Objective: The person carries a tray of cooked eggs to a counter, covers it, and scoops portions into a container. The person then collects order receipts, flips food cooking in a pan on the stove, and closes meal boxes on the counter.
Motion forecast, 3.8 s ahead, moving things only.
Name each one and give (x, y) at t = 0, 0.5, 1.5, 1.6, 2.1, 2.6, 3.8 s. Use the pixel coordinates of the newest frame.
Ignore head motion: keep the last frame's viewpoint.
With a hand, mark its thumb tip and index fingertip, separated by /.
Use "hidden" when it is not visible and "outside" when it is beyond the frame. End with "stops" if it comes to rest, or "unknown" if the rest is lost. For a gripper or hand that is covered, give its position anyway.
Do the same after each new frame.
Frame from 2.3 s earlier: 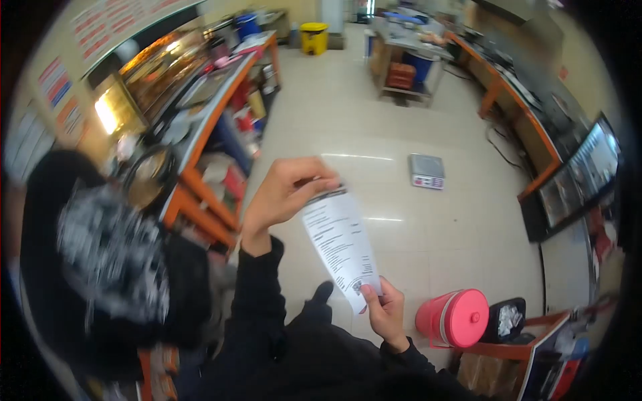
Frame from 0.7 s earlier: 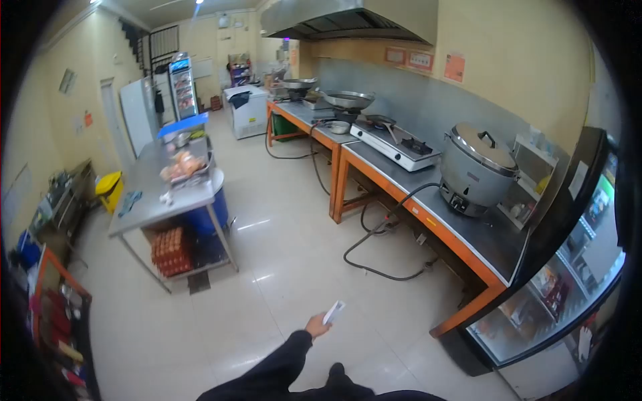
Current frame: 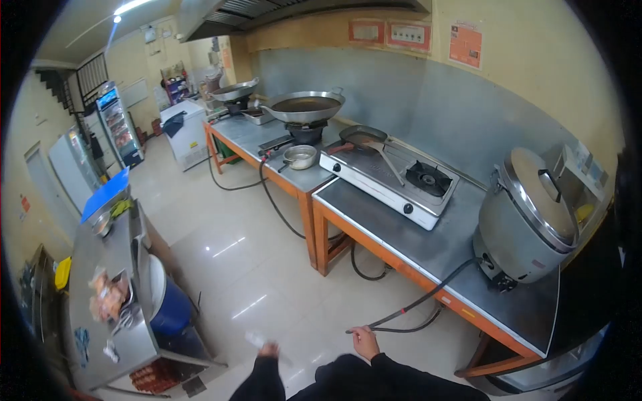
long order receipt with QR code: (263, 343) (329, 170) (323, 150) (323, 150) (314, 151) (316, 144) (317, 145)
metal spatula: (387, 160) (387, 160) (381, 148) (381, 149) (374, 156) (378, 138) (380, 134)
square frying pan with brown handle: (362, 136) (362, 136) (362, 136) (362, 136) (358, 136) (354, 130) (349, 123)
brown meat patty: hidden (365, 140) (365, 140) (365, 140) (363, 138) hidden (360, 127)
left hand: (267, 338)/(271, 335) (328, 159)/(329, 164) (329, 157)/(324, 153) (329, 156)/(324, 152) (318, 145)/(318, 146) (322, 137)/(321, 139) (321, 138)/(322, 140)
right hand: (358, 329)/(356, 327) (388, 163)/(389, 157) (374, 135)/(373, 128) (371, 135)/(371, 127) (361, 145)/(361, 137) (361, 130)/(362, 124) (368, 129)/(368, 124)

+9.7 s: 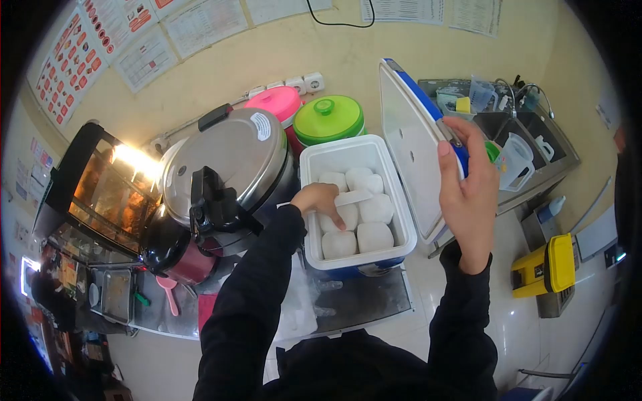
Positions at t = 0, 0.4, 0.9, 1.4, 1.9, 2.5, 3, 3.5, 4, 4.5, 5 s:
long order receipt with QR code: (351, 197) (261, 235) (161, 399) (122, 383) (94, 367) (73, 334) (63, 299) (64, 280) (77, 267) (70, 267) (70, 267)
blue cooler lid: (421, 145) (362, 166) (354, 219) (354, 219) hidden hidden hidden hidden hidden hidden hidden
paper-wrapped rice ball: (340, 216) (284, 256) (170, 398) (118, 375) (89, 355) (72, 319) (62, 291) (67, 267) (79, 257) stops
left hand: (338, 227)/(334, 202) (288, 274)/(283, 239) outside/(159, 390) (121, 380)/(120, 378) (90, 363)/(87, 362) (68, 332)/(70, 329) (63, 297)/(64, 295) (62, 288)/(64, 285) (69, 301)/(71, 300) (68, 295)/(67, 293) (68, 293)/(69, 292)
right hand: (448, 143)/(454, 123) (334, 207)/(330, 175) (168, 353)/(168, 347) (113, 383)/(102, 367) (87, 362)/(81, 350) (66, 323)/(67, 315) (58, 295)/(55, 287) (63, 272)/(61, 265) (75, 264)/(72, 256) (62, 278)/(64, 276) (66, 280)/(65, 276)

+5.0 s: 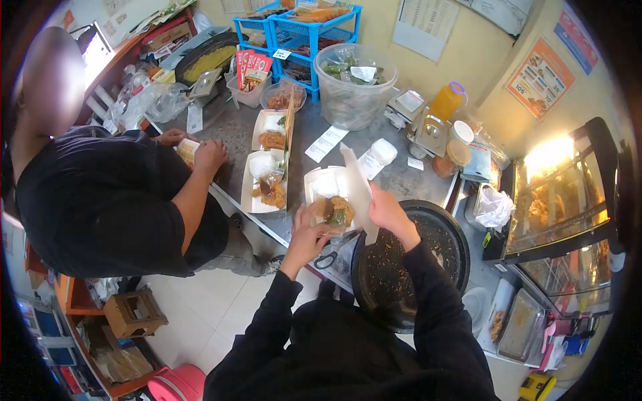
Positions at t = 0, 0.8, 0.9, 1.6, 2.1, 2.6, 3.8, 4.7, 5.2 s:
printed meal box with green sides: (334, 200) (342, 190) (346, 188) (352, 185) (340, 186) (323, 197) (326, 201) (331, 194) (331, 198)
left hand: (328, 236)/(328, 230) (313, 197)/(307, 184) (319, 197)/(311, 185) (340, 189)/(321, 176) (332, 189)/(314, 183) (321, 191)/(301, 182) (316, 185)/(303, 188) (313, 183)/(303, 184) (311, 188)/(304, 183)
right hand: (372, 201)/(367, 184) (376, 173)/(365, 163) (378, 170)/(367, 160) (368, 196)/(375, 177) (360, 184)/(375, 175) (345, 190)/(361, 177) (353, 183)/(361, 179) (360, 175)/(361, 178) (358, 181)/(360, 181)

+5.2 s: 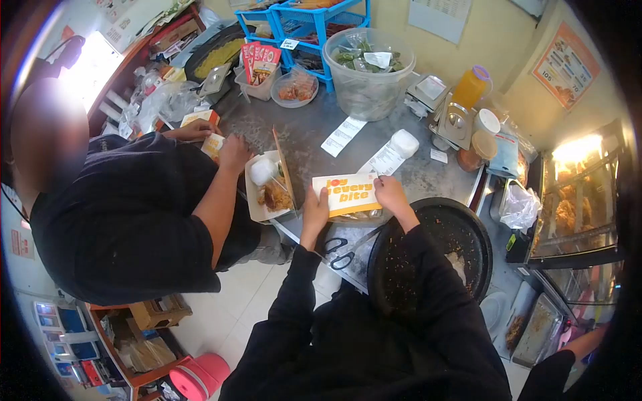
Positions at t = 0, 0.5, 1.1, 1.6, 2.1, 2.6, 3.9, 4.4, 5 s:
printed meal box with green sides: (348, 195) (350, 193) (352, 189) (354, 188) (350, 189) (342, 185) (342, 186) (338, 191) (329, 155)
narrow white order slip: (343, 135) (343, 135) (343, 135) (343, 135) (343, 135) (343, 135) (343, 135) (343, 137) (291, 170)
left hand: (324, 188)/(318, 182) (327, 167)/(314, 178) (325, 166)/(319, 178) (329, 173)/(318, 182) (337, 187)/(317, 178) (325, 178)/(308, 179) (338, 212)/(348, 193) (320, 145)/(329, 143) (281, 192)/(280, 186)
right hand: (374, 179)/(378, 178) (371, 166)/(386, 174) (386, 198)/(390, 199) (387, 192)/(391, 190) (368, 182)/(381, 173) (362, 175)/(381, 167) (368, 202)/(360, 191) (360, 210)/(352, 187) (342, 177)/(349, 155)

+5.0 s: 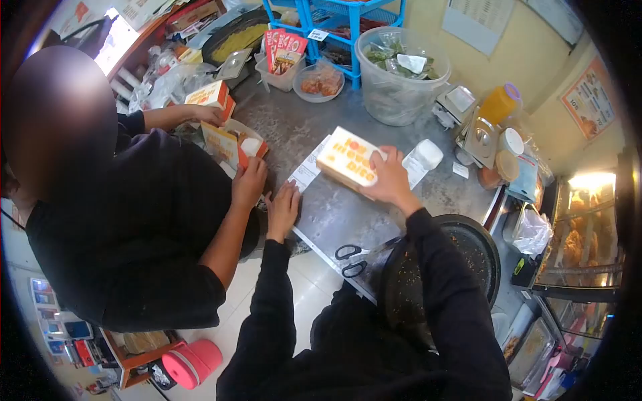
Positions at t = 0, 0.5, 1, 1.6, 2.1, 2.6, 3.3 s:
printed meal box with green sides: (351, 160) (330, 137) stops
left hand: (296, 193)/(296, 187) (300, 204)/(296, 192) (321, 225)/(320, 222) (402, 207)/(402, 191) (402, 202)/(405, 186) (390, 208)/(394, 194) (348, 341)/(343, 340)
right hand: (364, 187)/(374, 165) (330, 162)/(346, 140) (420, 219)/(422, 220) (497, 361)/(494, 357) (367, 374)/(364, 373) (381, 370)/(377, 370) (407, 388)/(396, 386)

